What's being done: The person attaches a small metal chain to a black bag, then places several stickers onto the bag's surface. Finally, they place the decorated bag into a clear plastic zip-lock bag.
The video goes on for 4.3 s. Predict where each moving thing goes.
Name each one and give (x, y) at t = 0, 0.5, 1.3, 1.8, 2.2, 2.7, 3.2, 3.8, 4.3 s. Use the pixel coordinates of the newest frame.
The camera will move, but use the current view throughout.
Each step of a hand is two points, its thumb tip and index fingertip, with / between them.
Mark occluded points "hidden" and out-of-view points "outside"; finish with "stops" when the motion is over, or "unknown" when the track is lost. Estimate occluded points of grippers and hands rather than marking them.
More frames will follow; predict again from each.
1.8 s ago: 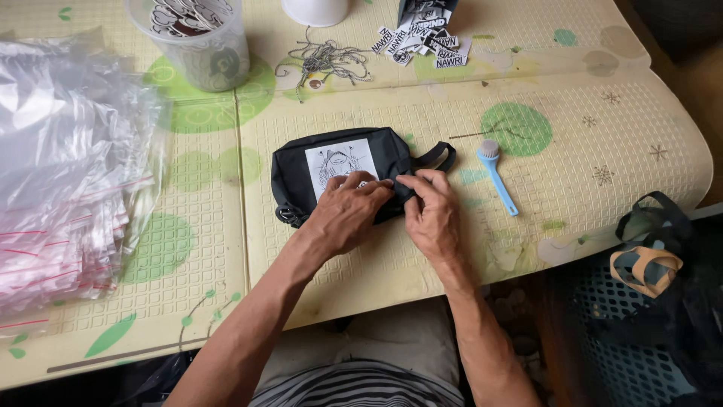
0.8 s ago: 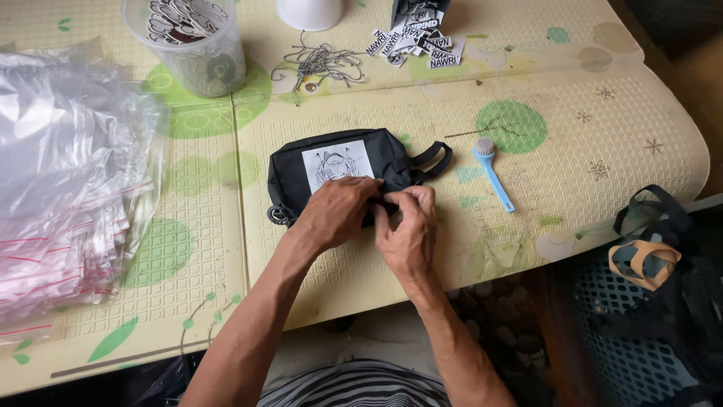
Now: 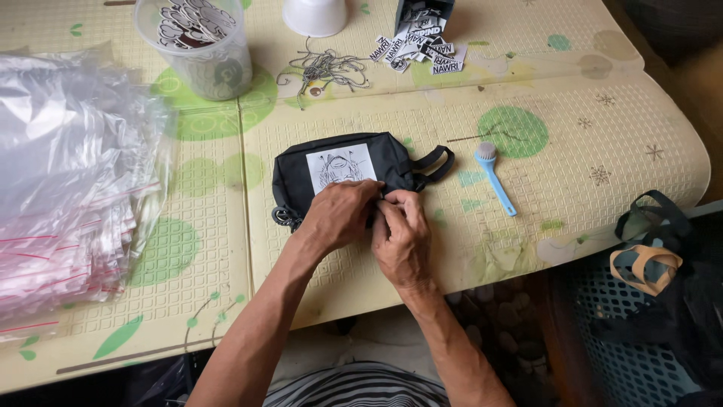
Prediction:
black pouch with white printed patch: (343, 181) (344, 181) (327, 183) (326, 185) (324, 184) (325, 182) (325, 180) (324, 177) (320, 173)
left hand: (368, 204)/(376, 201) (370, 204)/(376, 204) (348, 214)/(350, 213) (360, 215)/(361, 215) (362, 218)/(365, 216) (366, 219)/(368, 215) (366, 217)/(366, 216) (367, 212)/(366, 207) (366, 208)/(362, 202)
right hand: (380, 209)/(377, 208) (383, 208)/(382, 208) (396, 211)/(397, 217) (396, 214)/(397, 223) (392, 216)/(393, 222) (397, 210)/(392, 210) (393, 205)/(383, 197) (376, 109)/(372, 108) (358, 49)/(354, 52)

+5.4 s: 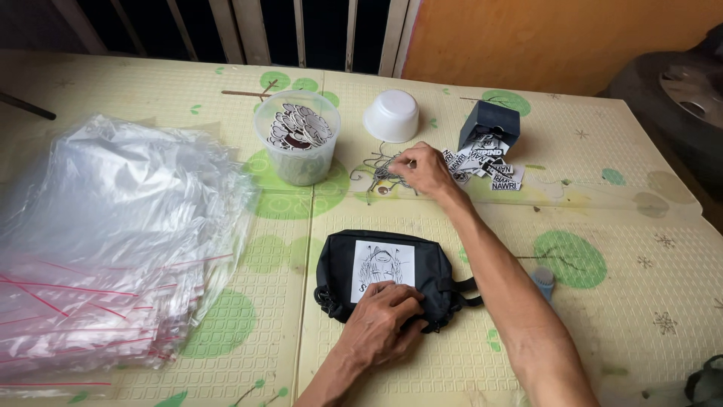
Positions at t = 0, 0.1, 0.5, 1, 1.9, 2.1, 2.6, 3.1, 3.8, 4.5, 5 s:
small metal ball chain: hidden hidden hidden hidden hidden hidden (418, 154) (415, 217) (405, 259) (406, 243) (403, 241)
left hand: (423, 322)/(419, 313) (422, 322)/(420, 314) (422, 320)/(419, 313) (422, 322)/(418, 314) (422, 321)/(418, 313) (420, 321)/(418, 313) (421, 321)/(417, 313) (404, 287)/(397, 287) (419, 235)/(408, 229) (413, 228)/(404, 224) (411, 226)/(402, 224)
right hand: (389, 169)/(393, 166) (390, 174)/(393, 171) (412, 159)/(414, 156) (420, 170)/(415, 179) (406, 175)/(413, 182) (400, 179)/(405, 181) (428, 134)/(426, 132) (434, 207)/(432, 198) (411, 251)/(413, 244) (403, 240)/(405, 246) (405, 239)/(404, 247)

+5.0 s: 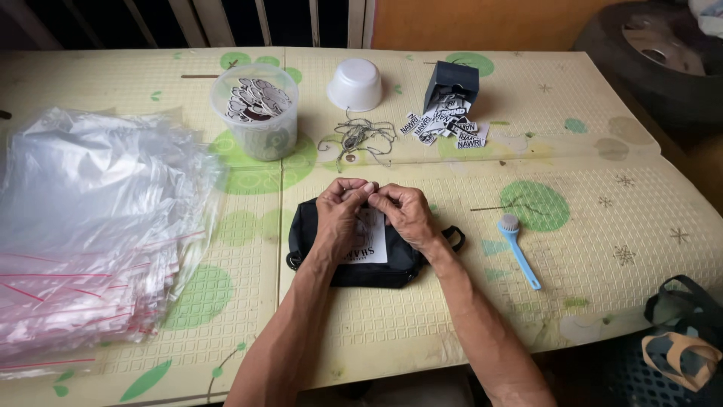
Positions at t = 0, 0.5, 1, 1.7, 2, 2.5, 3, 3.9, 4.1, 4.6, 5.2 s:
small metal ball chain: (368, 198) (368, 204) (370, 204) (376, 209) (375, 209) (371, 204) (374, 198) (374, 197) (376, 197) (386, 201) (401, 243)
left hand: (373, 182)/(365, 182) (370, 186)/(360, 185) (374, 187)/(366, 185) (374, 187)/(365, 185) (374, 186)/(364, 185) (374, 188)/(365, 186) (373, 188)/(363, 184) (371, 190)/(360, 188) (373, 192)/(362, 187) (380, 194)/(376, 190) (403, 269)/(403, 256)
right hand: (370, 196)/(370, 204) (377, 190)/(372, 211) (373, 196)/(379, 194) (375, 196)/(379, 194) (380, 190)/(376, 193) (371, 198)/(376, 195) (378, 194)/(377, 197) (377, 192)/(378, 192) (381, 193)/(381, 196) (391, 199)/(394, 204) (428, 279)/(425, 280)

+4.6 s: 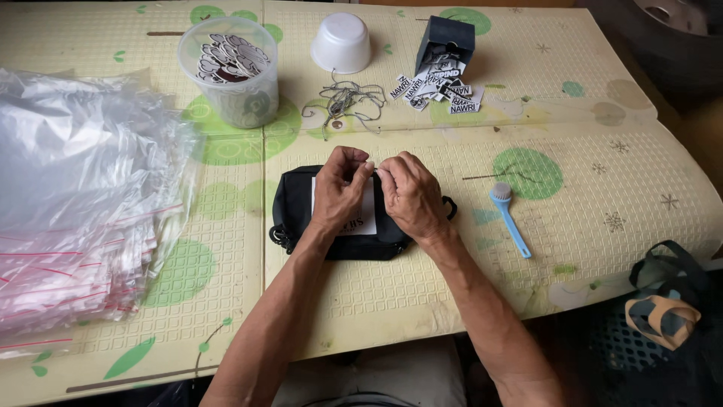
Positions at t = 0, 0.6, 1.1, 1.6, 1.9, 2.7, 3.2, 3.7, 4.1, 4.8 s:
small metal ball chain: (375, 170) (391, 213) (404, 250) (399, 248) (398, 249) (398, 243) (397, 238) (395, 239) (394, 237) (392, 233)
left hand: (369, 162)/(364, 158) (394, 240)/(393, 226) (398, 260)/(393, 249) (392, 249)/(385, 242) (389, 251)/(385, 241) (389, 252)/(394, 247) (394, 242)/(396, 228) (393, 235)/(389, 231) (391, 236)/(388, 230) (385, 235)/(385, 232)
right hand: (380, 167)/(383, 172) (419, 250)/(416, 251) (415, 249)/(414, 251) (406, 250)/(405, 253) (404, 249)/(403, 252) (403, 249)/(397, 245) (401, 239)/(399, 241) (400, 237)/(397, 241) (408, 233)/(396, 236) (405, 241)/(395, 232)

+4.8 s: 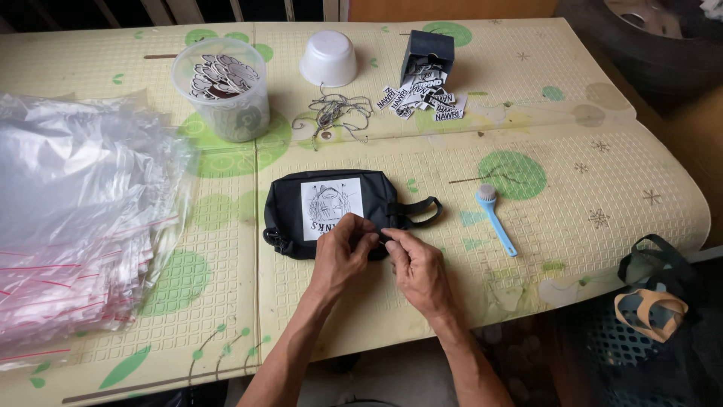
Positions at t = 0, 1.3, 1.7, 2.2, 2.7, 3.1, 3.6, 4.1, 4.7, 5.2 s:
die-cut cartoon sticker tag: hidden hidden hidden hidden hidden hidden hidden (225, 62) (246, 103) (335, 211)
left hand: (372, 236)/(372, 233) (382, 252)/(390, 240) outside (226, 72)/(219, 69) (228, 82)/(207, 73) (216, 83)/(211, 81) (202, 89)/(218, 88) (201, 77)/(208, 74) (216, 103)/(212, 101) (326, 201)/(335, 183)
right hand: (391, 241)/(381, 233) (378, 239)/(380, 239) (384, 231)/(386, 240) (384, 227)/(385, 236) (378, 225)/(378, 231) (378, 228)/(379, 233) (379, 230)/(381, 238) (381, 230)/(383, 234) (381, 229)/(382, 233) (376, 234)/(378, 238)

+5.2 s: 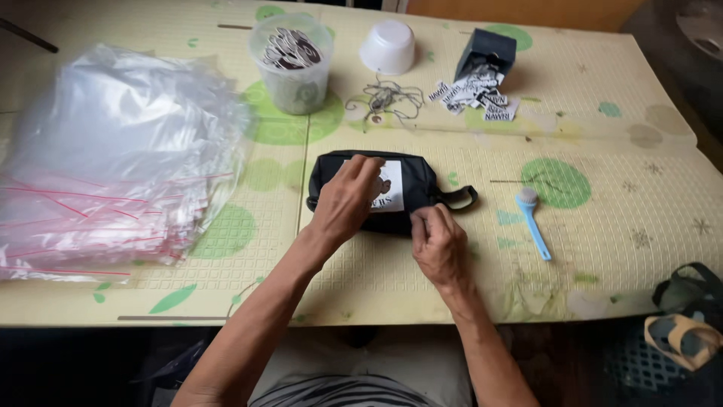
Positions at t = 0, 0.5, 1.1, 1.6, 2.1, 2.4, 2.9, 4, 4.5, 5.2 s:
die-cut cartoon sticker tag: (381, 187) (393, 192) (398, 196) (406, 203) (409, 209) (405, 210) (399, 212) (395, 211) (396, 210) (397, 204)
left hand: (372, 176)/(385, 159) (396, 197)/(396, 188) (399, 204)/(399, 197) (404, 208)/(409, 204) (400, 213)/(409, 209) (395, 209)/(410, 209) (406, 207)/(405, 204) (409, 221)/(405, 198) (414, 236)/(412, 205) (403, 229)/(408, 215)

